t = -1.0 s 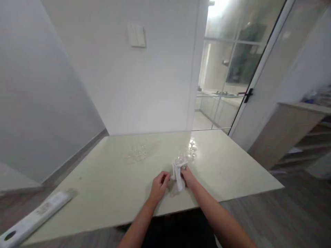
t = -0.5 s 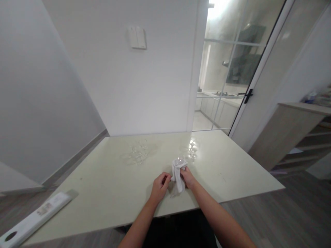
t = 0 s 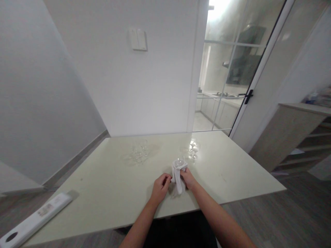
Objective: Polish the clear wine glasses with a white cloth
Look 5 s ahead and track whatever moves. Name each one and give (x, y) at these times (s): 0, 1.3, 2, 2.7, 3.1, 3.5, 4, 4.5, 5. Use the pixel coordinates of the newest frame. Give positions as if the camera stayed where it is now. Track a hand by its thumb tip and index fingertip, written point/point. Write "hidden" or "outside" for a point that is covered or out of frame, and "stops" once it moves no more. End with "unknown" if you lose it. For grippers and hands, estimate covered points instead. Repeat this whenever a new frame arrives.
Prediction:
white cloth: (178, 178) (175, 190) (175, 190) (175, 190) (175, 189) (175, 189) (175, 190) (173, 187) (173, 182)
clear wine glass: (178, 169) (168, 176) (167, 175) (168, 175) (165, 175) (167, 174) (166, 174) (165, 173) (157, 170)
left hand: (170, 178)/(172, 180) (164, 176)/(162, 169) (167, 176)/(162, 168) (167, 176)/(162, 168) (162, 174)/(159, 165) (167, 175)/(162, 167) (168, 176)/(166, 171) (164, 172)/(162, 166) (155, 171)/(149, 163)
right hand: (176, 170)/(177, 168) (170, 187)/(167, 180) (170, 186)/(167, 179) (170, 187)/(166, 180) (170, 186)/(166, 180) (170, 186)/(166, 181) (170, 184)/(166, 183) (169, 179)/(167, 179) (172, 176)/(170, 172)

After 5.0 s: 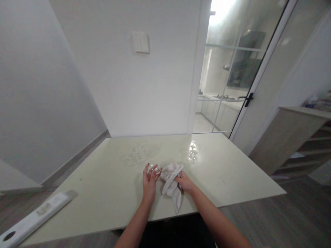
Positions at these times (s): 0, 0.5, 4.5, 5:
clear wine glass: (157, 171) (164, 174) (194, 163) (195, 162)
left hand: (155, 172)/(149, 164) (166, 178)/(157, 165) (205, 179)/(202, 171) (147, 162)/(135, 159)

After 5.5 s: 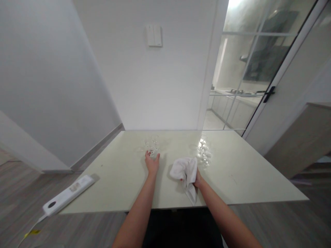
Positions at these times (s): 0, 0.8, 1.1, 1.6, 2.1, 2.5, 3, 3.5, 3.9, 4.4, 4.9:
clear wine glass: (154, 149) (178, 165) (180, 165) (179, 166) (180, 166) (181, 166) (181, 164) (181, 165) stops
left hand: (158, 154)/(149, 151) (177, 168)/(180, 163) (176, 168)/(175, 163) (172, 161)/(172, 165) (174, 165)/(172, 160) (175, 165)/(172, 165) (174, 164)/(172, 158) (174, 164)/(172, 157) (171, 161)/(171, 167) (175, 166)/(172, 165) (174, 165)/(173, 161)
right hand: (194, 161)/(182, 167) (186, 165)/(187, 161) (192, 160)/(191, 160) (181, 171)/(183, 165) (188, 162)/(187, 160) (188, 162)/(187, 161) (191, 160)/(189, 159) (191, 160)/(189, 160) (186, 164)/(187, 161) (187, 163)/(187, 160) (188, 162)/(187, 160)

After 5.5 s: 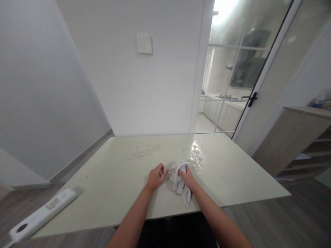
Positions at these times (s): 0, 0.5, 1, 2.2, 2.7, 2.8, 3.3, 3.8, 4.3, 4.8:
clear wine glass: (174, 172) (171, 169) (170, 171) (172, 178) stops
left hand: (167, 171)/(164, 172) (160, 164)/(159, 170) (159, 163)/(159, 170) (164, 170)/(163, 173) stops
right hand: (178, 171)/(178, 166) (174, 177)/(176, 168) (178, 174)/(177, 168) unknown

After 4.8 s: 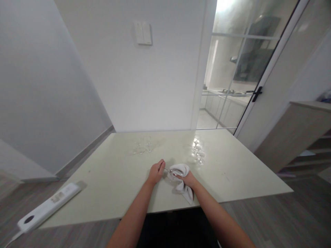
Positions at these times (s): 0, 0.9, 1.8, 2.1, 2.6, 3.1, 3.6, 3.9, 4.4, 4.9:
white cloth: (183, 182) (180, 175) (177, 174) (179, 171) (183, 172) (179, 186) (179, 184) stops
clear wine glass: (173, 174) (165, 160) (172, 164) (172, 157) (180, 169) (174, 167) stops
left hand: (165, 164)/(163, 169) (155, 158)/(157, 162) (159, 159)/(160, 163) (163, 157)/(162, 161) (181, 175)/(183, 170) (175, 167)/(172, 162) (173, 166)/(172, 158) stops
right hand: (174, 176)/(173, 169) (191, 159)/(179, 160) (184, 164)/(178, 162) (187, 161)/(178, 160) (186, 162)/(185, 161) (175, 178)/(173, 171) (175, 177)/(173, 169) (175, 177)/(173, 170) (175, 175)/(175, 169) (175, 175)/(174, 168)

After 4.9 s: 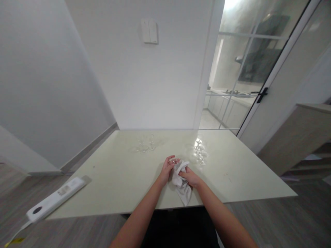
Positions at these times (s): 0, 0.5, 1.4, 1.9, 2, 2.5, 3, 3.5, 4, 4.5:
white cloth: (181, 182) (181, 182) (179, 181) (179, 177) (179, 175) (179, 174) (179, 177) stops
clear wine glass: (176, 165) (176, 165) (173, 163) (168, 158) (169, 157) (171, 159) (166, 157) (169, 156) (186, 151) (190, 147)
left hand: (175, 165)/(174, 157) (177, 164)/(175, 159) (174, 160)/(173, 156) (166, 157)/(162, 150) (171, 160)/(165, 150) (176, 164)/(167, 152) (171, 160)/(161, 150) (170, 162)/(168, 159) (183, 159)/(185, 156) (189, 157)/(190, 151)
right hand: (178, 173)/(176, 167) (177, 173)/(176, 167) (178, 170)/(177, 165) (182, 165)/(180, 162) (181, 166)/(179, 162) (181, 166)/(180, 161) (180, 167)/(179, 163) stops

